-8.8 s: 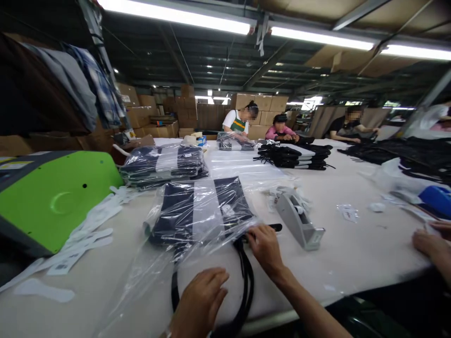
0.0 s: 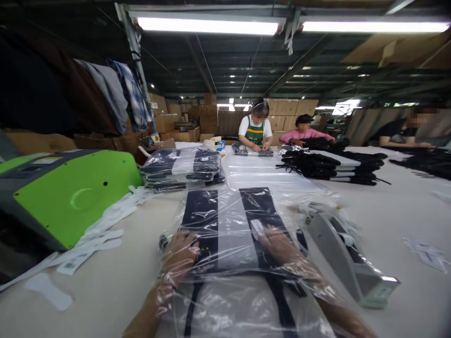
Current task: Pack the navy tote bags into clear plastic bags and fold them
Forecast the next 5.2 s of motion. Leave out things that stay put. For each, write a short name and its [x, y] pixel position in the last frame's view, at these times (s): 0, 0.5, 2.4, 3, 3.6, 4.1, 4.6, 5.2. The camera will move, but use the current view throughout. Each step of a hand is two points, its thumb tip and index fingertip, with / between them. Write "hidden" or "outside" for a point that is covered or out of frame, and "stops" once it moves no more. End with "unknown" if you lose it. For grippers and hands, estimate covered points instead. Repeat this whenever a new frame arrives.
navy tote bag with white paper band: [233, 232] [231, 240] [234, 226] [232, 227] [233, 222] stops
left hand: [195, 243]/[196, 235] [204, 233]/[202, 222] [188, 301]/[192, 281] outside/[196, 321] outside outside outside/[107, 335] [126, 322]/[123, 337]
right hand: [260, 237]/[259, 230] [250, 206]/[254, 197] [262, 256]/[259, 238] [235, 269]/[234, 241] [237, 252]/[235, 233] outside/[325, 307] unknown

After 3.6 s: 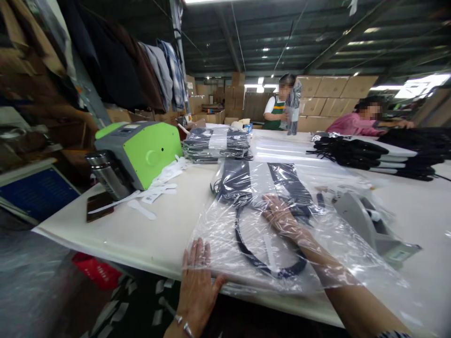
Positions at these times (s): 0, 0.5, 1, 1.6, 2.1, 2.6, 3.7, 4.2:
clear plastic bag: [265, 220] [267, 222] [266, 219] [263, 218] [266, 221] [268, 222] [251, 202] [251, 202]
left hand: [224, 273]/[210, 244] [184, 305]/[179, 277] [183, 237]/[180, 235] [189, 232]/[187, 240] [191, 234]/[188, 240] [186, 246]/[182, 254] unknown
right hand: [265, 210]/[264, 197] [341, 282]/[338, 256] unknown

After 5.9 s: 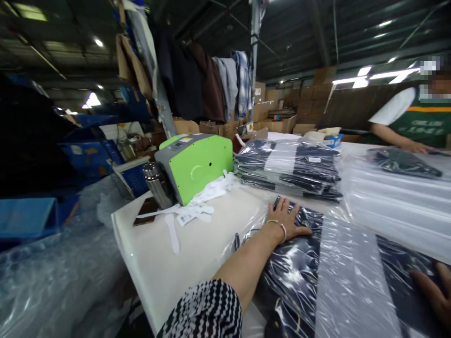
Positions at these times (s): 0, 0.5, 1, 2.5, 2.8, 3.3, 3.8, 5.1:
white barcode label sheet: [187, 217] [187, 217] [183, 215] [215, 302] outside outside outside outside
small barcode sticker: hidden hidden hidden [231, 307] outside outside outside outside
left hand: [319, 230]/[302, 205] [333, 241]/[321, 218] [187, 219]/[183, 220] [189, 330]/[191, 279] outside outside outside outside

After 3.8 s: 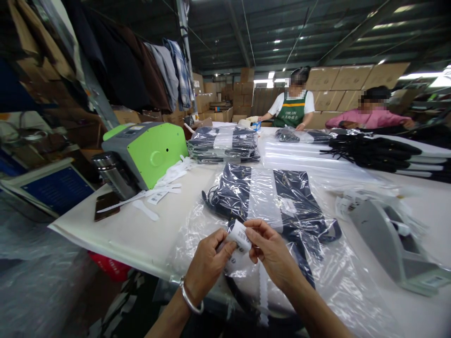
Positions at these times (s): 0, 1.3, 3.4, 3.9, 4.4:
white barcode label sheet: [239, 238] [229, 245] hidden hidden hidden
small barcode sticker: [242, 234] [228, 243] [241, 171] stops
left hand: [237, 242]/[235, 247] [218, 248]/[226, 242] unknown
right hand: [247, 228]/[245, 229] [235, 240]/[233, 247] [240, 170]/[242, 169] [240, 174]/[243, 175] [236, 181]/[244, 165]

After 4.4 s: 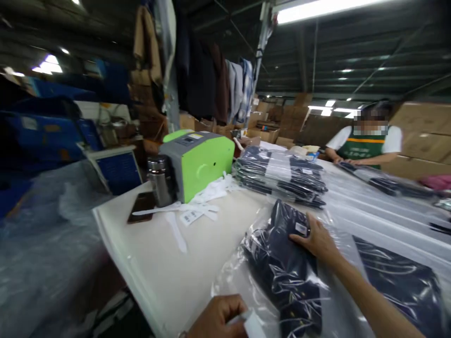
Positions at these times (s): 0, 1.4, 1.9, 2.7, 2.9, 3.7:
right hand: [290, 232]/[305, 213] outside [401, 272]/[410, 262] [377, 259]/[388, 255] [379, 258]/[391, 255] outside/[387, 321]

